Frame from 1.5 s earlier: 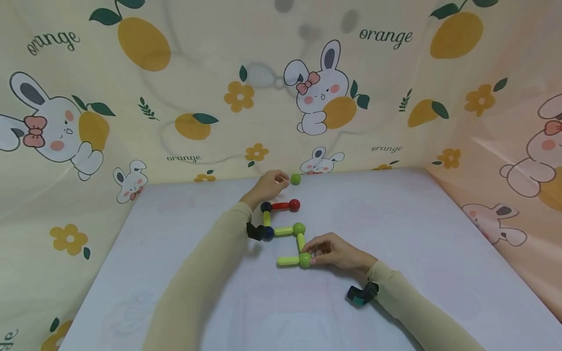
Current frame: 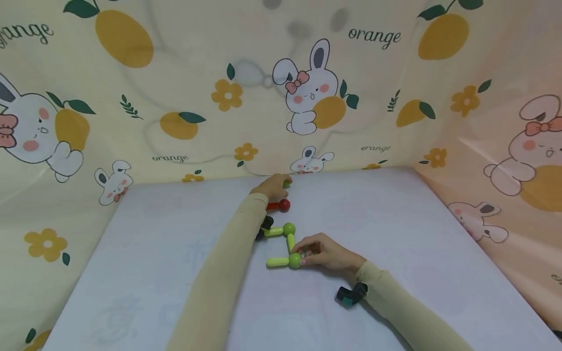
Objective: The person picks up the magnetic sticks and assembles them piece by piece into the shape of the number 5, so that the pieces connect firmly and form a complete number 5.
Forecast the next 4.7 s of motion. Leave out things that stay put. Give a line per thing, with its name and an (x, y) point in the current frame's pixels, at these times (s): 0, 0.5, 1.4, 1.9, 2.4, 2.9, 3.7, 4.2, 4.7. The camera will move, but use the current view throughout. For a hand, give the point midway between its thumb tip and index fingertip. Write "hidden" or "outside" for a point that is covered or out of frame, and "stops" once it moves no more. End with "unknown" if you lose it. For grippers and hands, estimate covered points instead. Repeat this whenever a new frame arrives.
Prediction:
green magnetic ball: (286, 183) (286, 189) (276, 183) (271, 198) (261, 222) (263, 246) (256, 259) (256, 264) (258, 265)
left hand: (295, 187) (293, 189) (284, 183) (279, 197) (270, 222) (271, 245) (264, 258) (265, 264) (265, 264)

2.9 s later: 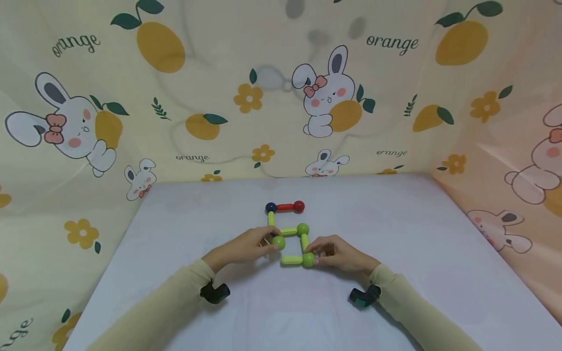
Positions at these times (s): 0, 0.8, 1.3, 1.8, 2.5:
green magnetic ball: (278, 243) (272, 256) (272, 261) stops
left hand: (286, 243) (279, 256) (280, 261) stops

